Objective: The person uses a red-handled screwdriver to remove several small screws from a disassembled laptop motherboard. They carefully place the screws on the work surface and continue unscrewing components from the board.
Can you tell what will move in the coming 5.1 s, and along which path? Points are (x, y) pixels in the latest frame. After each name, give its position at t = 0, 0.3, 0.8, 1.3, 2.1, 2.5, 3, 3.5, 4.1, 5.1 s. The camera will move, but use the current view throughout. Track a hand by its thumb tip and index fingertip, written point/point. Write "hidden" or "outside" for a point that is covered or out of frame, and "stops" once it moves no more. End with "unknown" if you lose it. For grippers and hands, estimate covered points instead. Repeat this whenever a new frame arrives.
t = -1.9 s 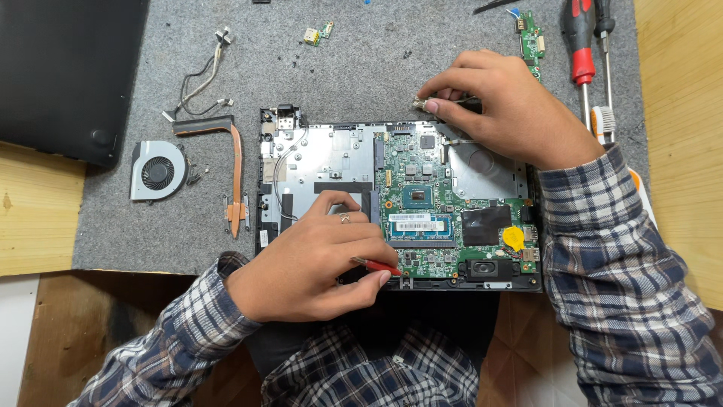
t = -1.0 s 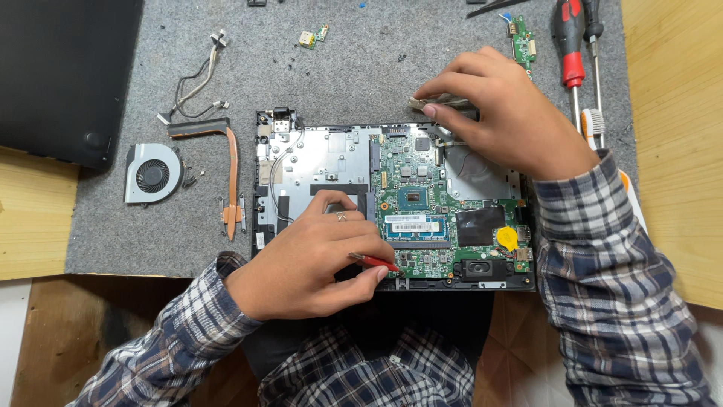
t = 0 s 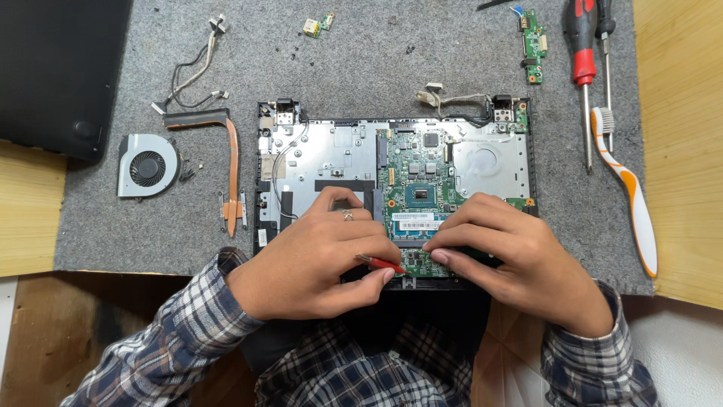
small red precision screwdriver: (380, 263) (382, 265) (408, 290) (415, 279) (409, 276) (412, 274) (416, 270) (416, 270) hidden hidden
left hand: (392, 272)/(395, 270) (395, 274)/(398, 269) (413, 279)/(398, 281) (417, 275)/(400, 274) (416, 286)/(395, 275) (418, 290)/(397, 273) (419, 285)/(403, 271) (423, 281)/(400, 265) stops
right hand: (435, 257)/(430, 251) (432, 263)/(426, 254) (433, 274)/(426, 265) (425, 278)/(422, 265) (423, 280)/(419, 271) (417, 284)/(412, 269) (414, 278)/(418, 265) (414, 277)/(422, 269) (422, 275)/(425, 263) (415, 275)/(411, 270)

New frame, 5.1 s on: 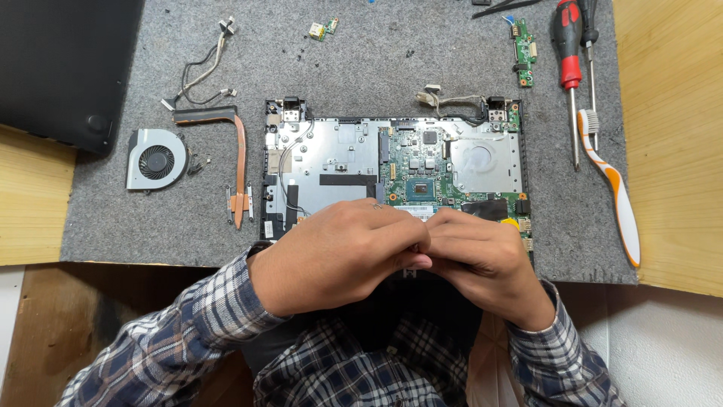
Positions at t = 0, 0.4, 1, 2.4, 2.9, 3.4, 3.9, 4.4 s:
left hand: (429, 262)/(408, 253) (438, 285)/(426, 252) (434, 269)/(438, 253) (436, 271)/(422, 262) (430, 274)/(441, 267) (425, 267)/(467, 255) (421, 265)/(459, 246) (433, 272)/(463, 257)
right hand: (418, 261)/(413, 258) (423, 267)/(421, 259) (421, 259)/(415, 253) (414, 267)/(419, 257) (418, 268)/(427, 266) (427, 265)/(432, 266) (426, 263)/(431, 259) (429, 267)/(427, 262)

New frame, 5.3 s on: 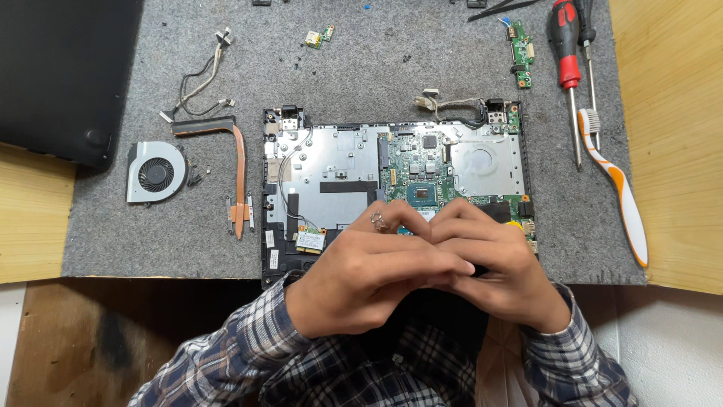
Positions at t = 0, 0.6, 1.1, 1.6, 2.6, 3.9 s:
left hand: (440, 278)/(465, 268) (437, 279)/(474, 274) (444, 281)/(471, 275) (431, 266)/(448, 278) (434, 278)/(445, 282) (444, 284)/(455, 266)
right hand: (430, 277)/(429, 264) (437, 271)/(454, 276) (440, 268)/(458, 278) (428, 273)/(431, 271) (425, 269)/(440, 271) (430, 275)/(422, 268)

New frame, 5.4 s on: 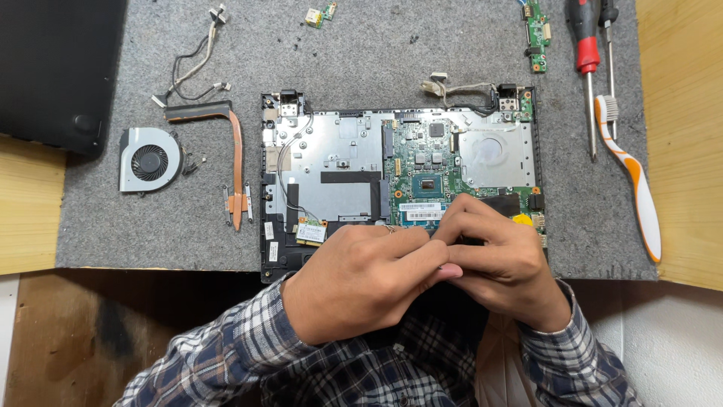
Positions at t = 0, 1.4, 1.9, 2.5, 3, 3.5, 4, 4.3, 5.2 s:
small red precision screwdriver: hidden (274, 210) (278, 213) (249, 117) (377, 17) (378, 18) (375, 17) (376, 15) (388, 18)
tiny screw: hidden (324, 221) (328, 224) (297, 139) (413, 32) stops
left hand: (451, 273)/(422, 269) (258, 195)/(279, 206) (267, 201)/(283, 212) (239, 101)/(264, 122) (373, 8)/(384, 15) (375, 10)/(385, 19) (373, 9)/(383, 18) (374, 8)/(382, 17) (382, 14)/(392, 18)
right hand: (435, 271)/(443, 266) (430, 284)/(417, 262) (423, 290)/(413, 265) (492, 201)/(480, 185) stops

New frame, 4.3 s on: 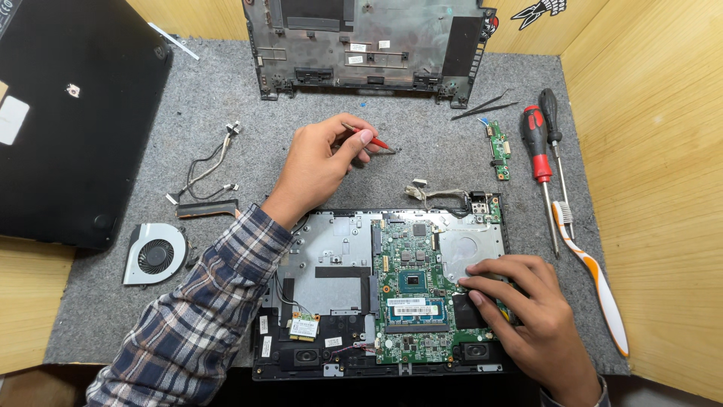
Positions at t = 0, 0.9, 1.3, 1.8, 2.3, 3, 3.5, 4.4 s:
small red precision screwdriver: (369, 138) (380, 142) (398, 143) (401, 143) (388, 137) (387, 141) (386, 140) (394, 147)
left hand: (368, 133)/(375, 138) (375, 139)/(383, 141) (397, 141)/(398, 146) (403, 135)/(403, 140) (390, 128)/(392, 141) (387, 137)/(389, 147) (388, 136)/(390, 147) (398, 137)/(391, 151)

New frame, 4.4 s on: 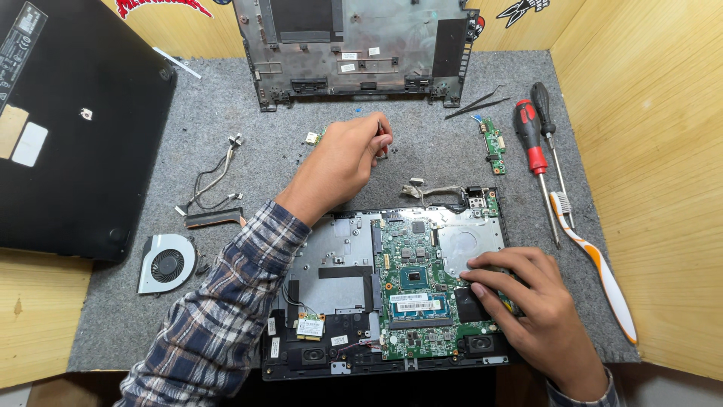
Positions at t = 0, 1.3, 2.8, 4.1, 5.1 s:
small red precision screwdriver: (384, 145) (379, 140) (419, 244) (447, 358) (434, 350)
left hand: (387, 135)/(382, 150) (382, 133)/(381, 145) (426, 248)/(427, 253) (442, 363)/(457, 359) (437, 359)/(448, 354)
right hand: (476, 289)/(464, 275) (475, 289)/(463, 276) (475, 288)/(464, 273) (496, 301)/(486, 294) (495, 301)/(485, 293)

